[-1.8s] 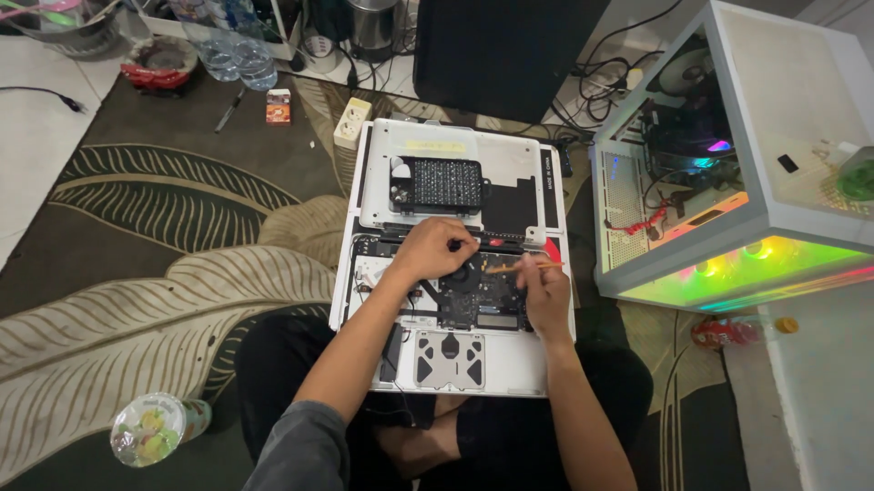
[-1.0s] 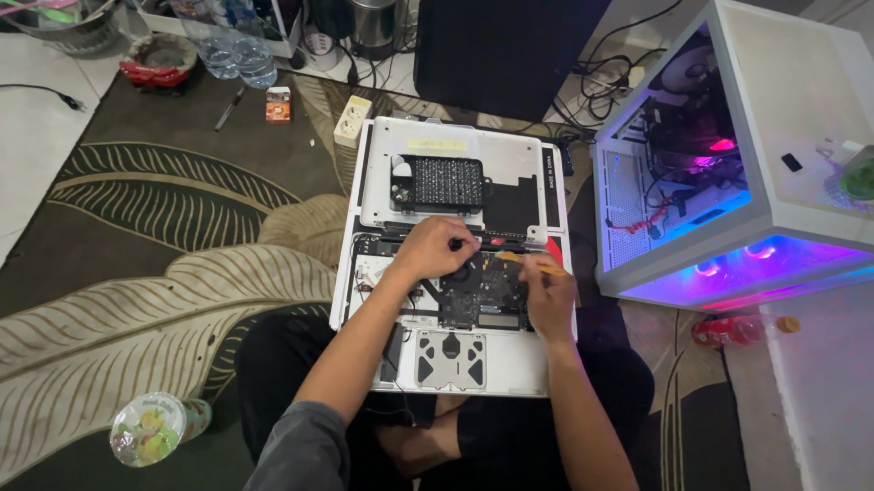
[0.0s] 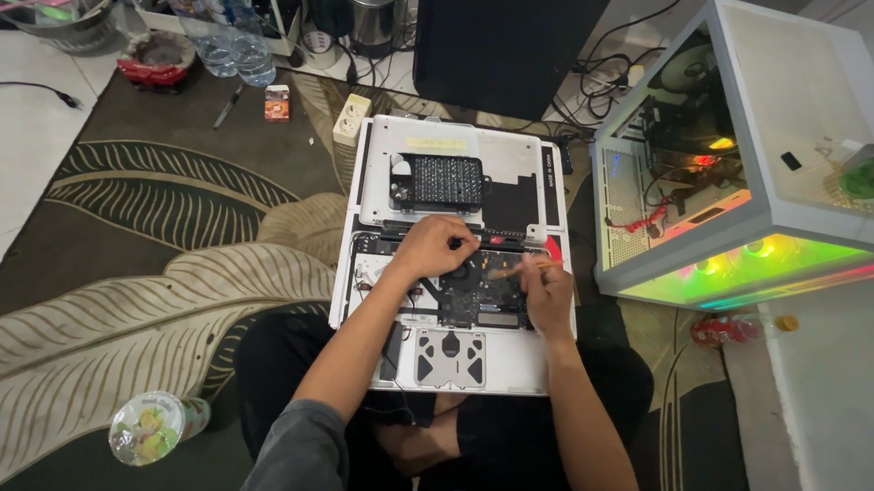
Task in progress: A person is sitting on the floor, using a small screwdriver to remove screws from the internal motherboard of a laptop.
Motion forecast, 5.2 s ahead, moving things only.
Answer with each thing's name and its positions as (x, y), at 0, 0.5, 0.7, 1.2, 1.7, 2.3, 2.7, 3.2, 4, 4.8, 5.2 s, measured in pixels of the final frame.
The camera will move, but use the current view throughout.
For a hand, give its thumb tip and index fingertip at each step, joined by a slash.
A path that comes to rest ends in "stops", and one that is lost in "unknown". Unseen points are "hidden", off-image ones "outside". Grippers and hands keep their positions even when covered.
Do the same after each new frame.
left hand: (471, 247)/(473, 250) (473, 247)/(472, 250) (472, 247)/(471, 249) (470, 245)/(472, 250) (470, 247)/(472, 250) (470, 247)/(471, 250) (469, 247)/(470, 250) (469, 244)/(472, 249) (472, 247)/(470, 251) (479, 256)/(473, 256) (463, 318)/(464, 300)
right hand: (528, 256)/(517, 281) (530, 256)/(517, 279) (529, 256)/(517, 278) (529, 256)/(517, 279) (530, 256)/(519, 281) (527, 259)/(516, 275) (526, 258)/(514, 273) (530, 256)/(516, 276) (531, 256)/(520, 282) (538, 247)/(523, 262) (537, 248)/(522, 263)

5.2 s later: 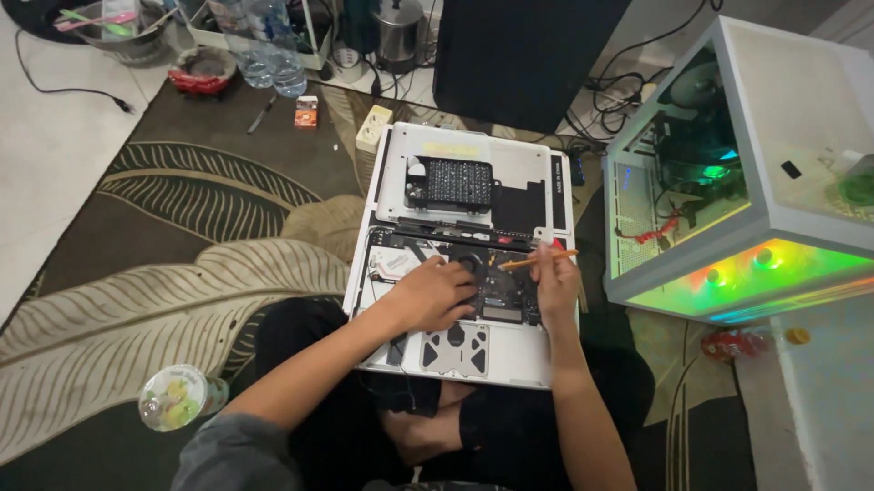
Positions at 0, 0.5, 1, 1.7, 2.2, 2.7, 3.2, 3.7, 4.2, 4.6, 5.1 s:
thin orange-handled tool: (537, 259) (537, 260) (537, 260) (536, 261) (536, 261) (536, 261) (537, 261) (536, 260) (536, 262) (526, 268) (525, 274)
left hand: (469, 309)/(471, 294) (471, 293)/(476, 293) (472, 276)/(471, 279) (474, 278)/(469, 275) (476, 277)/(474, 275) (473, 278)/(473, 278) (475, 279)/(476, 279) (472, 280)/(473, 282) (481, 262)/(485, 257) (475, 247)/(480, 242) (462, 223)/(472, 221)
right hand: (543, 247)/(528, 261) (544, 246)/(528, 261) (542, 247)/(528, 261) (540, 248)/(527, 262) (541, 248)/(527, 261) (541, 249)/(526, 262) (540, 247)/(526, 261) (541, 248)/(526, 261) (539, 250)/(526, 262) (520, 259)/(514, 271) (534, 258)/(523, 278)

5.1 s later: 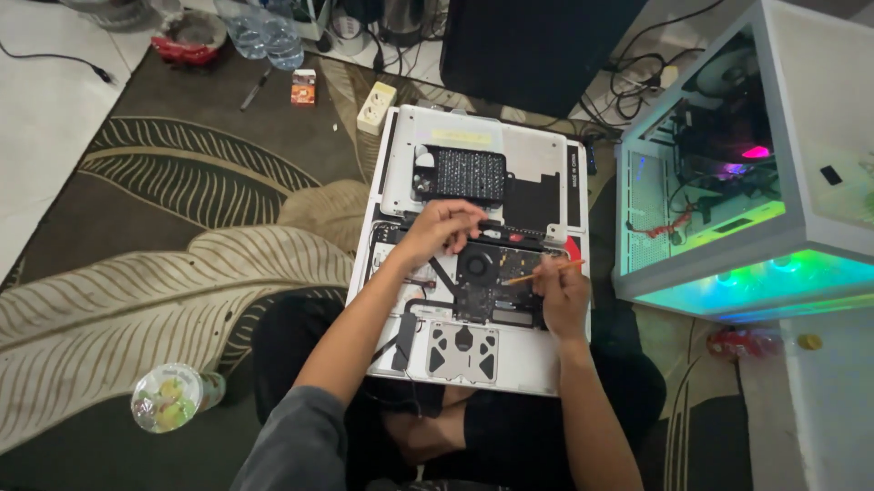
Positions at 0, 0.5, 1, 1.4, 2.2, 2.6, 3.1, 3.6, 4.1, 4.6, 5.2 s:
left hand: (472, 219)/(483, 216) (475, 226)/(483, 223) (477, 228)/(484, 225) (477, 228)/(484, 227) (487, 250)/(491, 253) (486, 255)/(487, 251) (491, 238)/(475, 208) (490, 244)/(473, 221) (489, 245)/(471, 220) (468, 205)/(466, 192) (416, 275)/(419, 258)

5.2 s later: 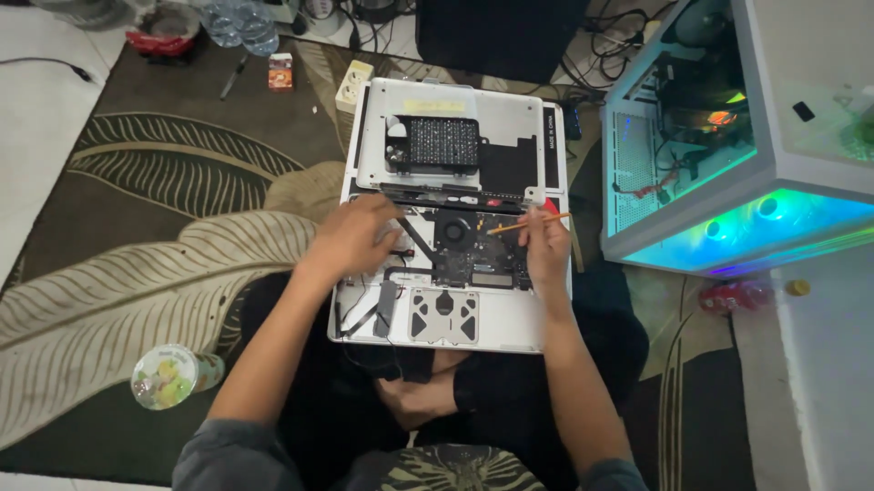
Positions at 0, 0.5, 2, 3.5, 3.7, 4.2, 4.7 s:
narrow black laptop part with silver end: (429, 192) (429, 192) (429, 192) (450, 192) (456, 189) (481, 148) (430, 165)
left hand: (394, 237)/(397, 221) (472, 210)/(471, 197) (460, 221)/(486, 203) (464, 206)/(484, 186) (464, 194)/(485, 185) (479, 129)/(492, 112) (399, 131)/(420, 144)

